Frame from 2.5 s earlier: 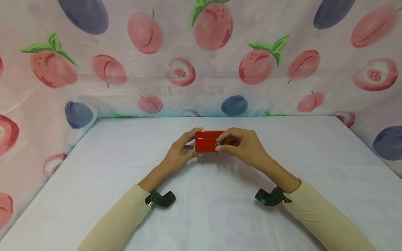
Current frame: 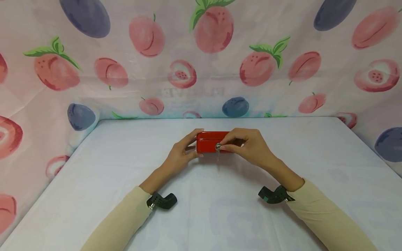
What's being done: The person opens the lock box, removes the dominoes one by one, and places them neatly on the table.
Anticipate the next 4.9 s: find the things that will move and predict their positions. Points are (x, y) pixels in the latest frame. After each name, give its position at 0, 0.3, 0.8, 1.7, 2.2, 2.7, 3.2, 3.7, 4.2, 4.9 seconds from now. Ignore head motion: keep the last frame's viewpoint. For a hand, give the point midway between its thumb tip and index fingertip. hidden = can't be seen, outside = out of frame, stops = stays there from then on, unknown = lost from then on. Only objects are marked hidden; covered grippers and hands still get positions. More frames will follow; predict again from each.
silver keys on a ring: (218, 151) (217, 152) (218, 152) (218, 152) (218, 153) (217, 154) (214, 158) (214, 161) (213, 164) (212, 165)
right hand: (223, 147) (221, 148) (223, 145) (237, 139) (237, 139) (235, 139) (234, 140) (233, 141) (232, 143) (231, 143)

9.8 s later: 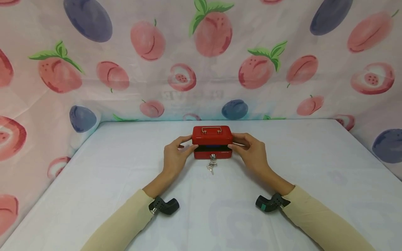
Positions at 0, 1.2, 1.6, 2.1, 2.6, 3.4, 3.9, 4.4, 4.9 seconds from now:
silver keys on a ring: (212, 165) (212, 165) (212, 165) (212, 164) (211, 164) (210, 165) (209, 167) (209, 170) (209, 173)
left hand: (196, 141) (196, 137) (199, 138) (198, 138) (196, 136) (194, 135) (193, 133) stops

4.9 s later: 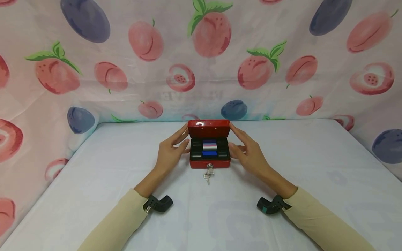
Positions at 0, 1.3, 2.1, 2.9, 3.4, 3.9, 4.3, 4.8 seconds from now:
left hand: (190, 132) (190, 130) (192, 132) (192, 142) stops

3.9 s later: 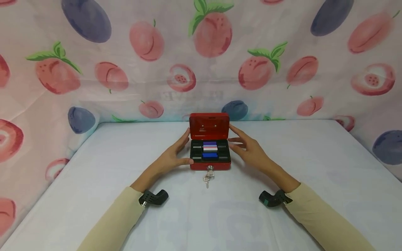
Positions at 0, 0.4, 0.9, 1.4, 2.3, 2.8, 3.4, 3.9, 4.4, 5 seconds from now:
right hand: (230, 135) (231, 133) (223, 134) (216, 138) (212, 147) (211, 148) (211, 148) (212, 147) (212, 144) (217, 136)

